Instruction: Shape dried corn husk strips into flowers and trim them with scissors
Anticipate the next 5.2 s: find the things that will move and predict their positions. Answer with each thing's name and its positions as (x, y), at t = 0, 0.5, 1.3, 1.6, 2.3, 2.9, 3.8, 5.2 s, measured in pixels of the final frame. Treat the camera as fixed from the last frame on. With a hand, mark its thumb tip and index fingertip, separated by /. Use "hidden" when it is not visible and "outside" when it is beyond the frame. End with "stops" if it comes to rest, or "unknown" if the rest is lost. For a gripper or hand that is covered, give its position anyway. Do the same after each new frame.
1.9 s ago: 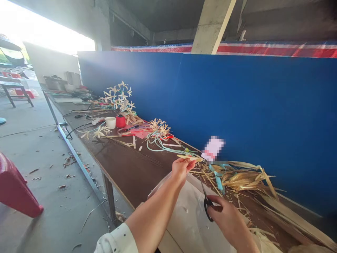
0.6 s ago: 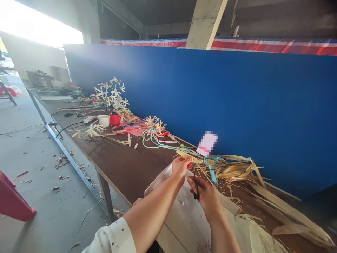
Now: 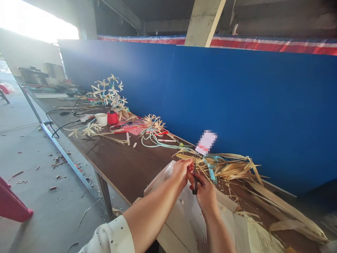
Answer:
black-handled scissors: (195, 181) (197, 181) (216, 179) (218, 180) (221, 183) (219, 182) (224, 183) (222, 182)
pale corn husk strip: (187, 157) (188, 158) (199, 167) (201, 168) (207, 172) (206, 175) (207, 176) (207, 179)
left hand: (193, 158)/(191, 161) (194, 159)/(193, 161) (207, 172)/(205, 172) (208, 173)/(207, 178) (201, 167)/(202, 168) (206, 168)/(204, 170) (205, 167)/(200, 169) (209, 187)/(205, 186)
right hand: (189, 177)/(188, 173) (191, 177)/(188, 177) (208, 174)/(210, 173) (211, 174)/(213, 174) (217, 177)/(218, 177) (212, 175)/(214, 176) stops

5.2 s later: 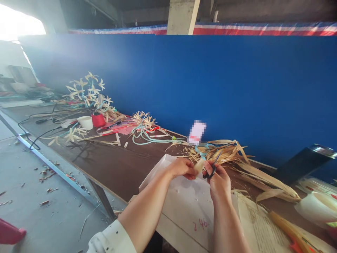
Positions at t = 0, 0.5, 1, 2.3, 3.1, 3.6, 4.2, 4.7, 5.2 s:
black-handled scissors: (213, 167) (209, 168) (211, 166) (213, 168) (212, 168) (207, 169) (210, 167) (227, 171) (216, 166)
pale corn husk strip: (199, 167) (198, 161) (198, 163) (203, 164) (203, 164) (200, 163) (198, 164) (186, 151) (187, 150)
left hand: (201, 174)/(197, 173) (198, 162)/(196, 166) (186, 152)/(189, 156) (195, 155)/(194, 157) (196, 156)/(196, 156) (195, 156)/(195, 158) (199, 164)/(197, 166) (187, 155)/(188, 155) (188, 154)/(188, 154)
right hand: (204, 163)/(208, 162) (202, 164)/(204, 162) (203, 164)/(205, 163) (205, 163)/(208, 164) (204, 164)/(207, 163) (201, 164)/(204, 162) (202, 163)/(205, 163) (217, 163)/(222, 164) (208, 162)/(212, 160)

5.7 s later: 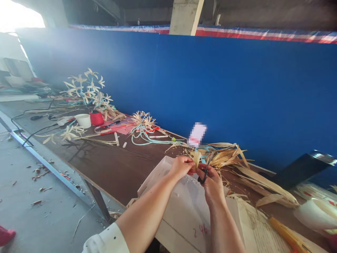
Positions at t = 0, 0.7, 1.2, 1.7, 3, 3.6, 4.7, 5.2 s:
black-handled scissors: (206, 171) (209, 171) (210, 171) (203, 173) (192, 173) stops
pale corn husk strip: (196, 160) (196, 161) (195, 160) (185, 154) (177, 148) stops
left hand: (195, 164)/(196, 164) (195, 163)/(195, 164) (197, 164)/(197, 165) (192, 158)/(190, 161) (184, 151)/(183, 156) stops
right hand: (197, 168)/(199, 165) (200, 168)/(201, 166) (201, 168)/(202, 166) (194, 170)/(198, 164) (185, 173)/(186, 166) stops

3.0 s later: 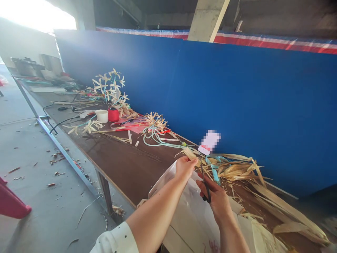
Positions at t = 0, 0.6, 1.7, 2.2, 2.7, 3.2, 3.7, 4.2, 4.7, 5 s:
pale corn husk strip: (191, 155) (191, 155) (192, 155) (192, 155) (192, 155) (195, 156) (196, 158) (198, 160) stops
left hand: (198, 158)/(196, 163) (199, 158)/(197, 164) (197, 159)/(197, 163) (198, 159)/(196, 164) (197, 158)/(196, 164) (197, 161)/(197, 167) (198, 162)/(196, 168) (199, 165)/(197, 172) (201, 165)/(197, 171) (202, 166)/(198, 170)

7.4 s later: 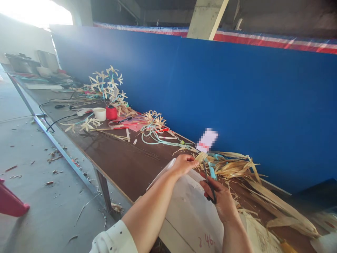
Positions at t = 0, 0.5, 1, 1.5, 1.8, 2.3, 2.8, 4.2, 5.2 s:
pale corn husk strip: (201, 158) (202, 162) (202, 162) (203, 163) (203, 163) (203, 163) (205, 164) (206, 161) (207, 161)
left hand: (199, 162)/(195, 164) (201, 166)/(198, 166) (202, 167)/(199, 166) (202, 169)/(200, 166) (202, 170)/(201, 166) (204, 169)/(201, 168) (204, 171)/(202, 170) (201, 164)/(198, 166) (203, 167)/(200, 167)
right hand: (202, 183)/(201, 174) (202, 181)/(201, 173) (204, 181)/(202, 174) (205, 181)/(203, 173) (206, 181)/(203, 173) (206, 180)/(204, 172) stops

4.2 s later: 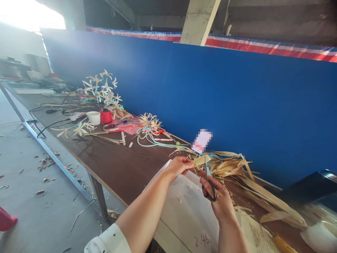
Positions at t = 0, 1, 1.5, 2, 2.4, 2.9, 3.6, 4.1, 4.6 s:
black-handled scissors: (207, 179) (208, 179) (207, 179) (207, 179) (205, 179) (197, 181) stops
pale corn husk strip: (200, 161) (201, 161) (199, 163) (199, 163) (198, 160) (191, 152) stops
right hand: (202, 180)/(200, 172) (203, 180)/(201, 172) (201, 181)/(200, 172) (202, 181)/(200, 173) (200, 180)/(198, 172) (191, 179)/(189, 174) stops

